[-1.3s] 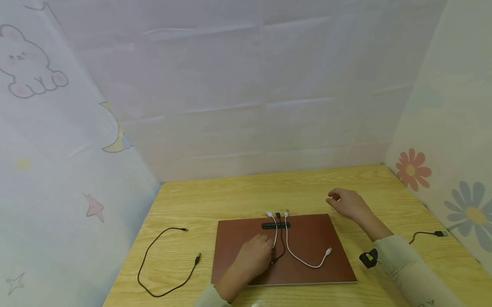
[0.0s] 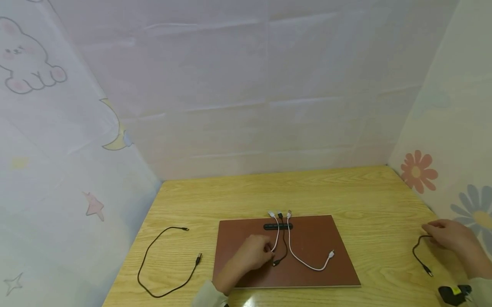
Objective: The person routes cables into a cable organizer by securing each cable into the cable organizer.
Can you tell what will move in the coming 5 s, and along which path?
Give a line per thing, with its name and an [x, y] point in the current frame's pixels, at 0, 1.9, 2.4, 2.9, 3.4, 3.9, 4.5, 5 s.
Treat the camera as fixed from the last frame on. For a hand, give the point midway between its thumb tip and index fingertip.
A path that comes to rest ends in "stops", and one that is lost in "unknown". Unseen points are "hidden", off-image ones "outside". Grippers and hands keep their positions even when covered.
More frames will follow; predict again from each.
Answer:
short black USB cable: [417, 244] [431, 247] [428, 237] [424, 225] [397, 216] [374, 210] [343, 212] [327, 211]

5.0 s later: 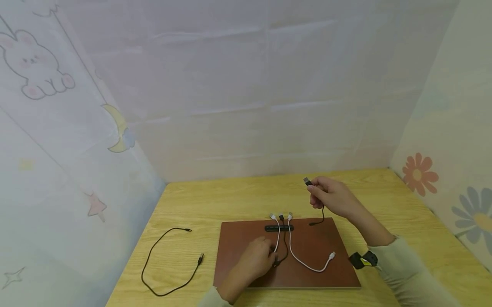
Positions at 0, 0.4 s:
short black USB cable: [323, 210] [312, 211]
right hand: [314, 191] [303, 193]

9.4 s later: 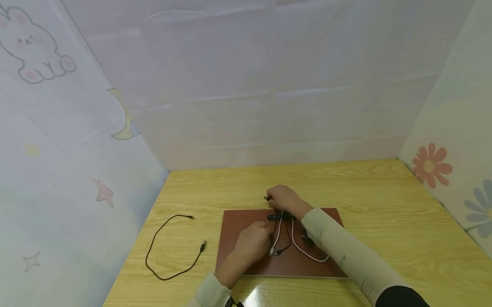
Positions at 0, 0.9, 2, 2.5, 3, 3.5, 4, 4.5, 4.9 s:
short black USB cable: [276, 224] [276, 225] [278, 225] [278, 228] [275, 237] stops
left hand: [274, 239] [272, 244] [275, 240] [274, 243] [253, 235] [229, 240] [213, 251] [206, 255] [206, 251]
right hand: [274, 203] [277, 206] [277, 205] [275, 204] [268, 204] [257, 208] [252, 211] [249, 215] [246, 217]

